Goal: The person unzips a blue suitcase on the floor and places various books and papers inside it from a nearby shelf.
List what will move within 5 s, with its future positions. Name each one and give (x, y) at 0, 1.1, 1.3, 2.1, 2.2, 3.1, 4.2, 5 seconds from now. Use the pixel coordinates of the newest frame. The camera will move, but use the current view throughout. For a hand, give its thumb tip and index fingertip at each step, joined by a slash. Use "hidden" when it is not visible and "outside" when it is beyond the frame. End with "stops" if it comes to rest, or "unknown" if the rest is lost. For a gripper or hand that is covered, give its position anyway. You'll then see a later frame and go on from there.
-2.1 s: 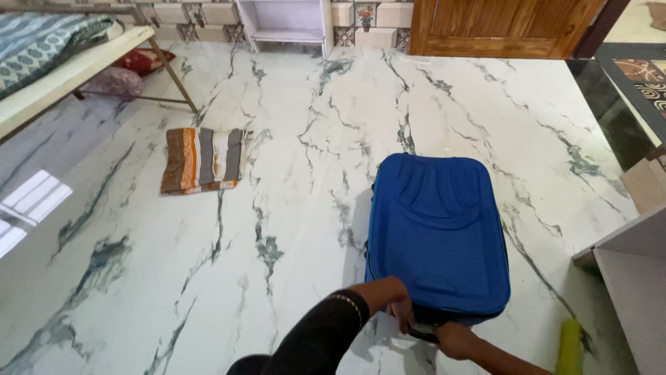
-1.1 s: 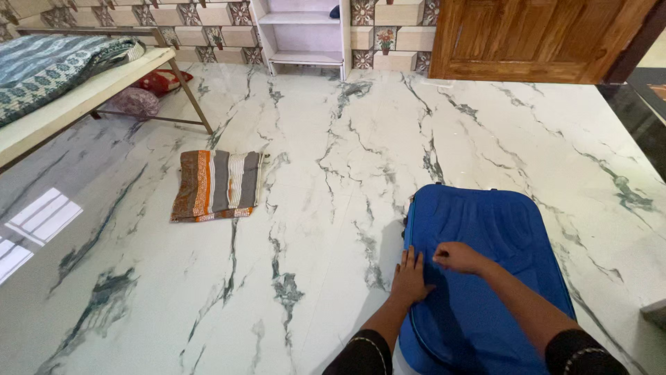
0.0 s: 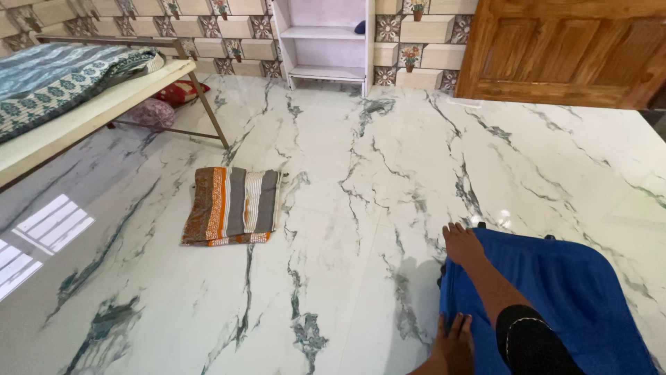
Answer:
blue suitcase: (541, 307) (542, 304) (537, 304) (544, 303) (542, 305) (563, 321) (559, 335) (564, 344)
left hand: (479, 353)/(474, 326) (506, 345)/(503, 324) (508, 345)/(492, 319) (523, 346)/(484, 314) (520, 350)/(485, 320) outside/(520, 344) (473, 315)/(462, 315) (481, 315)/(473, 314)
right hand: (447, 235)/(440, 223) (454, 246)/(450, 243) (453, 246)/(450, 243) (520, 244)/(513, 242) (521, 245)/(516, 243) (575, 260)/(570, 255) (622, 279)/(612, 282) (632, 291)/(631, 291)

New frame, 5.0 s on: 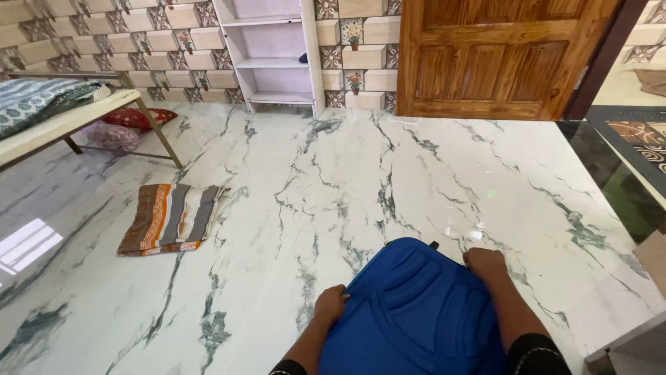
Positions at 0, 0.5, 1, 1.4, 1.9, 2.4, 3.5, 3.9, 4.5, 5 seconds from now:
blue suitcase: (414, 315) (420, 310) (415, 314) (419, 306) (405, 319) (383, 333) (370, 340) (360, 335) (361, 337) (374, 329)
left hand: (348, 294)/(343, 294) (348, 292)/(342, 293) (348, 296)/(342, 296) (347, 300)/(342, 300) (349, 301)/(344, 303) (374, 282)/(380, 259) (399, 284)/(385, 256) (471, 369)/(460, 319) (469, 367)/(460, 316) outside/(447, 347)
right hand: (470, 262)/(471, 263) (482, 261)/(481, 262) (475, 272)/(472, 270) (426, 238)/(427, 241) (461, 266)/(453, 265) (448, 267)/(443, 261) (506, 341)/(503, 341) (490, 307)/(486, 308) (490, 335)/(490, 342) (488, 313)/(489, 318)

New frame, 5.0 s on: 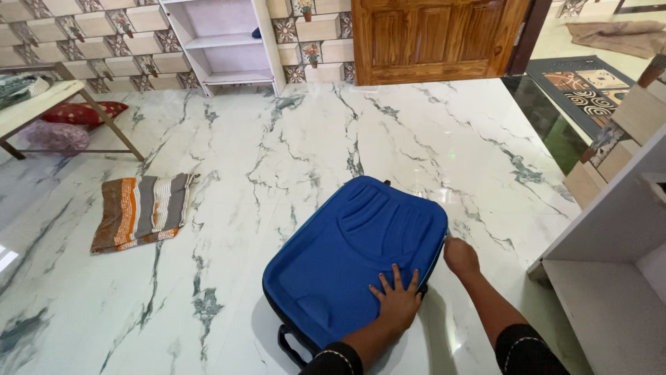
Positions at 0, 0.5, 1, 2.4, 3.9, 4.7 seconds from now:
blue suitcase: (354, 269) (356, 262) (375, 266) (392, 265) (396, 263) (400, 270)
left hand: (420, 295)/(415, 271) (419, 288)/(416, 266) (310, 317)/(317, 278) (344, 312)/(337, 277) (351, 334)/(340, 309) (419, 365)/(426, 357)
right hand: (446, 239)/(448, 244) (432, 288)/(432, 288) (449, 269)/(447, 269) (434, 348)/(432, 359) (437, 354)/(447, 360) (480, 355)/(489, 367)

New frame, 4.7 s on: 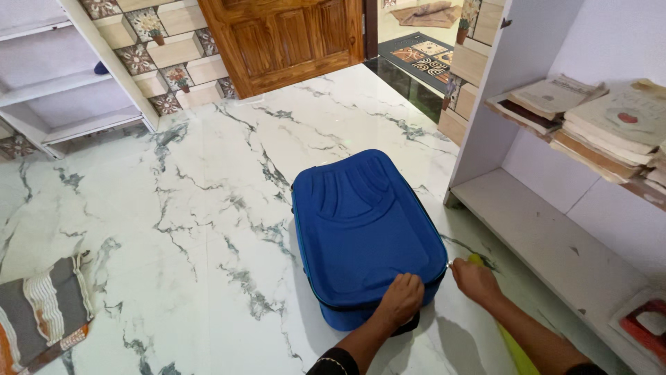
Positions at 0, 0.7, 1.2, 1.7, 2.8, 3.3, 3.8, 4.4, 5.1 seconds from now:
blue suitcase: (366, 234) (378, 236) (381, 241) (396, 234) (343, 258) (346, 249) (352, 242) (374, 244) (369, 262)
left hand: (415, 299)/(417, 290) (433, 285)/(432, 284) (457, 270)/(455, 271) (457, 210)/(444, 215) (228, 343)/(223, 349) (299, 251)/(291, 234) (365, 270)/(366, 270) (392, 308)/(390, 297) (397, 316)/(392, 305)
right hand: (451, 267)/(459, 272) (443, 294)/(447, 293) (442, 305)/(442, 303) (338, 319)/(336, 314) (380, 302)/(395, 297) (382, 289)/(393, 300) (382, 288)/(383, 287) (415, 305)/(410, 288) (430, 305)/(423, 300)

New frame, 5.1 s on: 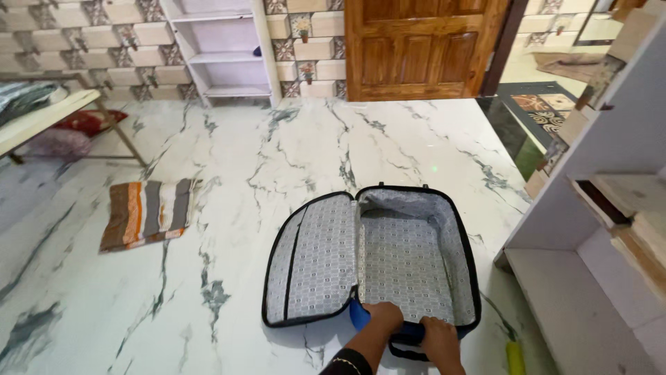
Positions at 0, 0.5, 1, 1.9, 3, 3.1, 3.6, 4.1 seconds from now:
worn white textbook: outside outside outside outside outside outside outside (441, 241)
left hand: (396, 327)/(397, 318) (409, 317)/(411, 310) (453, 322)/(456, 313) outside outside outside (587, 244)/(590, 235) (407, 230)/(404, 218)
right hand: (428, 331)/(424, 325) (432, 363)/(438, 327) outside outside outside outside outside (483, 269)/(474, 264)

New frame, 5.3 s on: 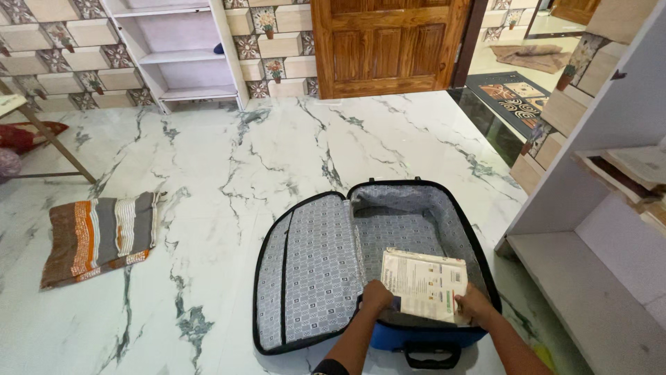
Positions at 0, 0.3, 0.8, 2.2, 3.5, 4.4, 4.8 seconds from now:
worn white textbook: (424, 285) (422, 301) (415, 308) (416, 310) (445, 323) stops
left hand: (390, 289)/(382, 285) (393, 312)/(379, 286) (396, 331)/(391, 322) (397, 325)/(391, 308) outside outside outside
right hand: (450, 293)/(449, 282) (445, 313)/(445, 304) (435, 323)/(457, 306) (436, 330)/(445, 328) outside outside outside

